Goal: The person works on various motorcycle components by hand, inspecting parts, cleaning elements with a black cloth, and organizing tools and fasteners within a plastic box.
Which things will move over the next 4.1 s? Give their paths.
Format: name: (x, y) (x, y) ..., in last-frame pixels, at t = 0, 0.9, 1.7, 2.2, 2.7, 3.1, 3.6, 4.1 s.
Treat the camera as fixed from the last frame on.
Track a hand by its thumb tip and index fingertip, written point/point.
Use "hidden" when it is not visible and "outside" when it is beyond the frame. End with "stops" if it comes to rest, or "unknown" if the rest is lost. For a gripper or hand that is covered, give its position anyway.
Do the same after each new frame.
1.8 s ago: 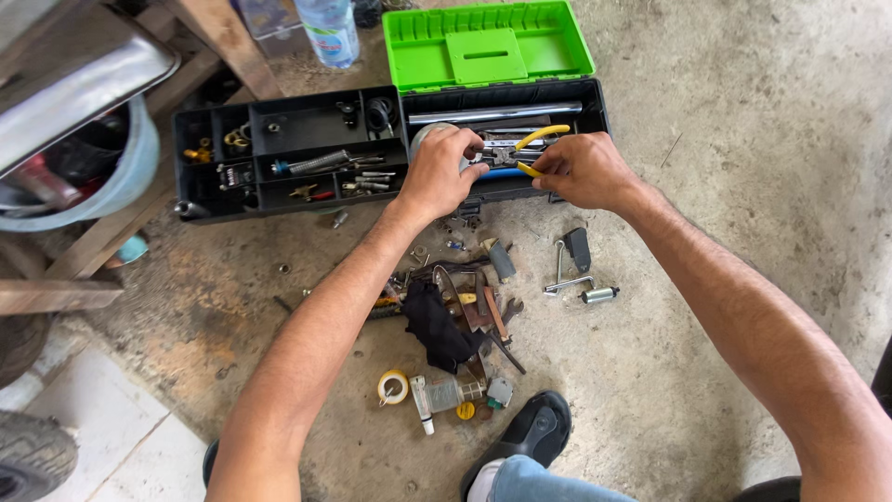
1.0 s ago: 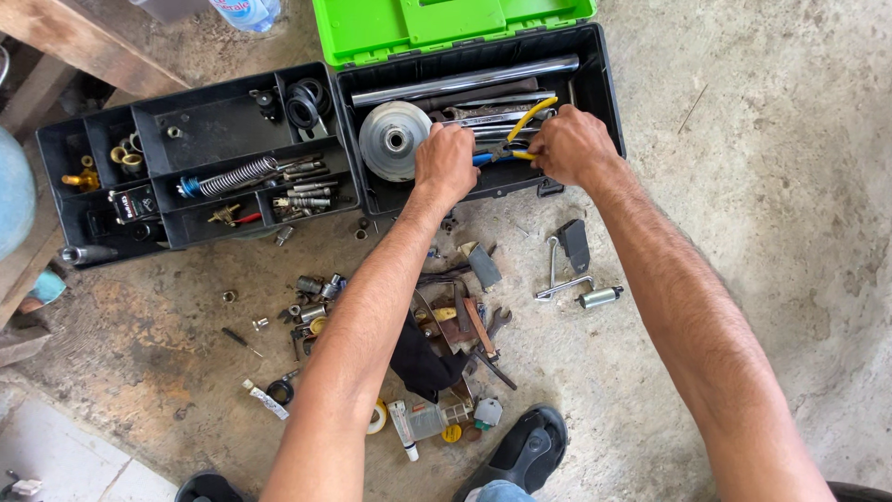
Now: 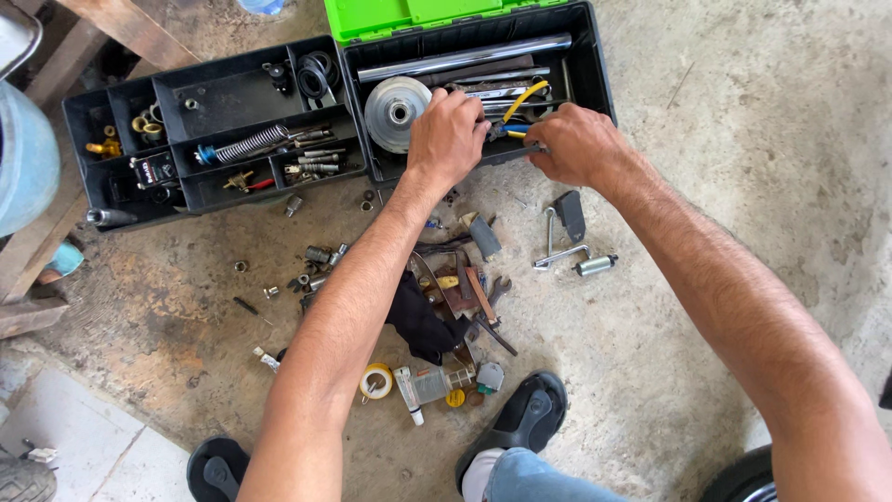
yellow-handled pliers: (519, 113) (544, 143) stops
silver cylindrical fuel pump with black end: (596, 265) (590, 276) (559, 221) (496, 244) (470, 237) (422, 289) (231, 480) outside
chrome L-shaped socket wrench: (562, 255) (567, 262) (532, 264) (479, 264) (494, 295) stops
thin bent metal wrench: (549, 230) (549, 230) (508, 223) (466, 227) (483, 287) stops
flat dark plastic piece: (570, 215) (570, 215) (549, 221) (528, 225) (528, 225) (528, 225) hidden hidden
left hand: (488, 127)/(475, 124) (544, 266)/(533, 250) (510, 269)/(509, 252) (462, 269)/(458, 254) (426, 251)/(410, 245) (392, 311)/(371, 273) (300, 406)/(269, 370) outside
right hand: (531, 160)/(530, 141) (610, 281)/(596, 260) (554, 233)/(561, 214) (496, 252)/(503, 236) (480, 236)/(476, 232) (438, 254)/(428, 269) (338, 410)/(331, 366) outside

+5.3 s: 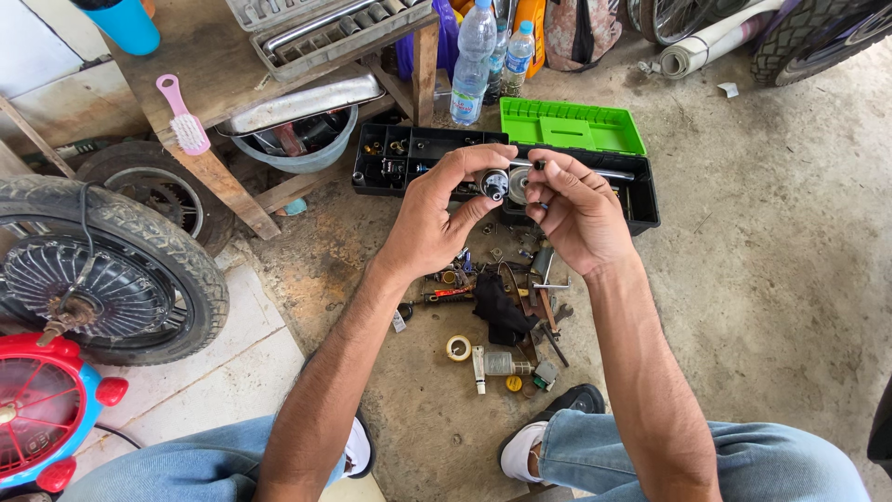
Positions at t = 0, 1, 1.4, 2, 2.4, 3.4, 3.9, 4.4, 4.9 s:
silver cylindrical fuel pump with black end: (492, 183) (490, 179) (485, 176) (492, 177) (485, 185) (428, 207) (435, 205) (450, 192) (461, 184)
red-handled toothbrush: hidden hidden hidden hidden hidden (461, 287) (472, 281) (525, 172) (496, 180)
left hand: (504, 203)/(507, 162) (498, 200)/(502, 159) (498, 200)/(503, 155) (502, 198)/(508, 149) (495, 203)/(496, 161) (434, 216)/(429, 200) (444, 215)/(439, 197) (462, 201)/(447, 185) (469, 195)/(453, 174)
right hand: (555, 165)/(538, 155) (531, 195)/(532, 176) (529, 190)/(530, 172) (532, 186)/(532, 170) (513, 187)/(514, 177) (469, 298)/(472, 293) (473, 296)/(480, 290) (531, 182)/(522, 182) (513, 192)/(491, 225)

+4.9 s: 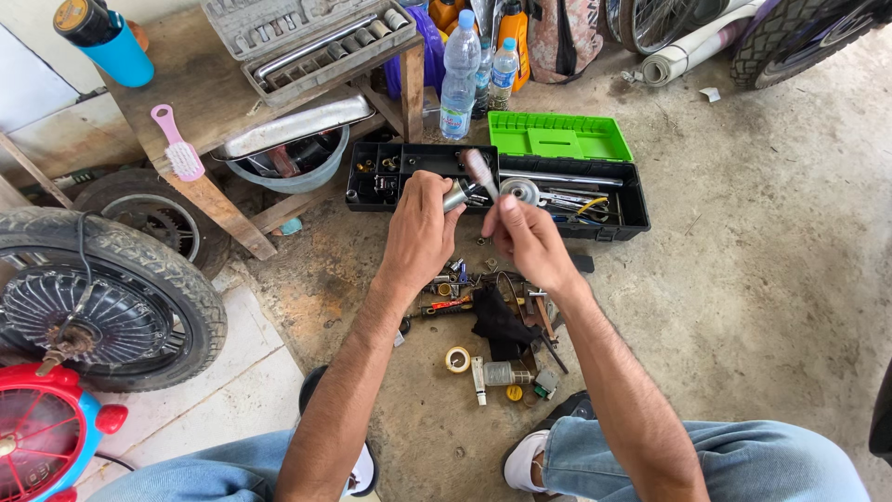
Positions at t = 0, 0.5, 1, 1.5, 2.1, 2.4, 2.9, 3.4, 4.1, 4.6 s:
silver cylindrical fuel pump with black end: (456, 195) (453, 179) (459, 198) (456, 196) (463, 188) (456, 199) (453, 193) (459, 195) (473, 186) (490, 201)
red-handled toothbrush: (491, 190) (496, 206) (494, 189) (494, 220) (511, 191) (488, 208) (518, 193) (508, 179) (544, 160) (597, 168)
left hand: (464, 205)/(448, 185) (459, 190)/(450, 177) (446, 184)/(448, 210) (430, 175)/(455, 225) (451, 182)/(459, 209) (444, 174)/(465, 214) (433, 171)/(452, 210) (441, 176)/(446, 208) (459, 186)/(459, 191) (503, 226)/(483, 189)
right hand: (507, 201)/(488, 234) (513, 213)/(506, 237) (511, 201)/(499, 234) (505, 223)/(502, 246) (526, 205)/(511, 238) (502, 215)/(497, 242) (530, 208)/(514, 240) (522, 196)/(511, 230) (527, 189)/(514, 187) (528, 194)/(522, 186)

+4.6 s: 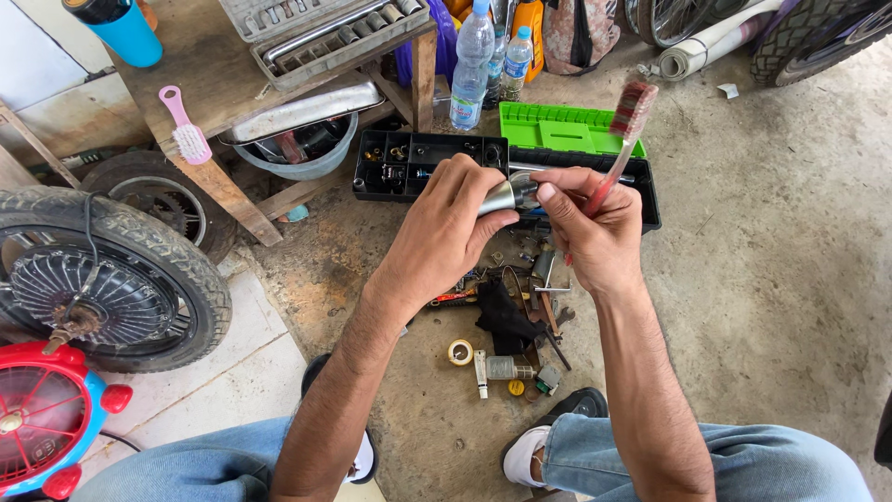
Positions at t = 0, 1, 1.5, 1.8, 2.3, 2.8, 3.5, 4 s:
silver cylindrical fuel pump with black end: (505, 195) (476, 172) (468, 175) (458, 169) (460, 176) (463, 162) (492, 176) (472, 190)
red-handled toothbrush: (617, 165) (526, 170) (517, 201) (536, 185) (508, 201) (521, 179) (574, 167) (517, 183)
left hand: (518, 221)/(499, 182) (477, 189)/(462, 158) (485, 191)/(468, 167) (471, 186)/(455, 161) (476, 191)/(459, 170) (470, 177)/(464, 150) (480, 186)/(487, 172) (479, 208)/(477, 178)
right hand: (545, 189)/(538, 180) (542, 188)/(506, 207) (526, 208)/(515, 229) (545, 193)/(528, 221) (521, 206)/(515, 229) (489, 218)/(481, 193) (507, 193)/(513, 169) (514, 195)/(504, 184)

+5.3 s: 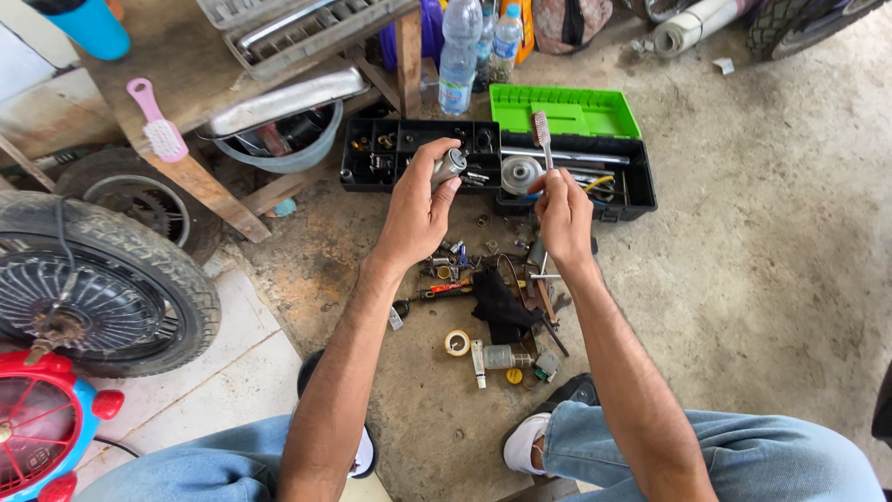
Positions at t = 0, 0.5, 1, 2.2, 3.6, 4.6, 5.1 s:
silver cylindrical fuel pump with black end: (449, 167) (454, 216) (448, 215) (435, 184) (485, 198) (513, 208) (485, 176)
red-handled toothbrush: (548, 153) (539, 256) (553, 307) stops
black cloth: (503, 305) (503, 305) (493, 293) (497, 192) (543, 193) (543, 195) (555, 193)
left hand: (458, 179)/(454, 146) (467, 214)/(457, 210) (461, 217)/(449, 209) (476, 202)/(469, 194) (500, 210)/(484, 189) (529, 223)/(513, 195) (478, 172)/(473, 177)
right hand: (557, 174)/(537, 194) (536, 266)/(543, 267) (495, 304)/(508, 280) (522, 170)/(508, 153) (561, 163)/(514, 159) (555, 154)/(526, 155) (561, 167)/(541, 155)

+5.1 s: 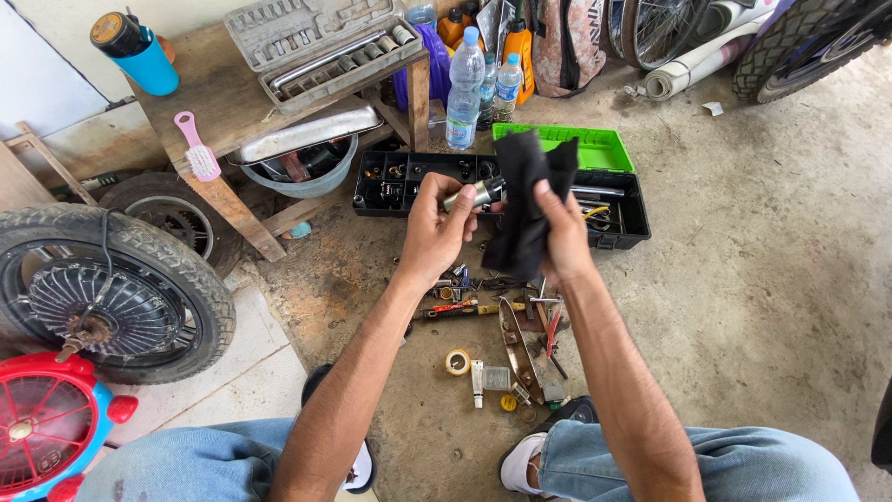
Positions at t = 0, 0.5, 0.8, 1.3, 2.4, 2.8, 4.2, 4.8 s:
silver cylindrical fuel pump with black end: (477, 194) (496, 216) (483, 207) (480, 210) (475, 217) (443, 219) (467, 217) (470, 203)
black cloth: (530, 199) (517, 215) (528, 206) (510, 214) (494, 226) (512, 221) (504, 214) (502, 234)
left hand: (470, 190)/(466, 196) (505, 224)/(488, 213) (485, 212)/(476, 202) (486, 214)/(482, 214) (477, 216)/(478, 230) (439, 199)/(452, 226) (457, 193)/(463, 230) (469, 197)/(476, 201)
right hand: (542, 187)/(527, 178) (522, 196)/(508, 194) (552, 178)/(514, 201) (509, 203)/(508, 190) (495, 211)/(493, 207) (520, 188)/(490, 201) (506, 190)/(506, 188) (505, 207)/(504, 201)

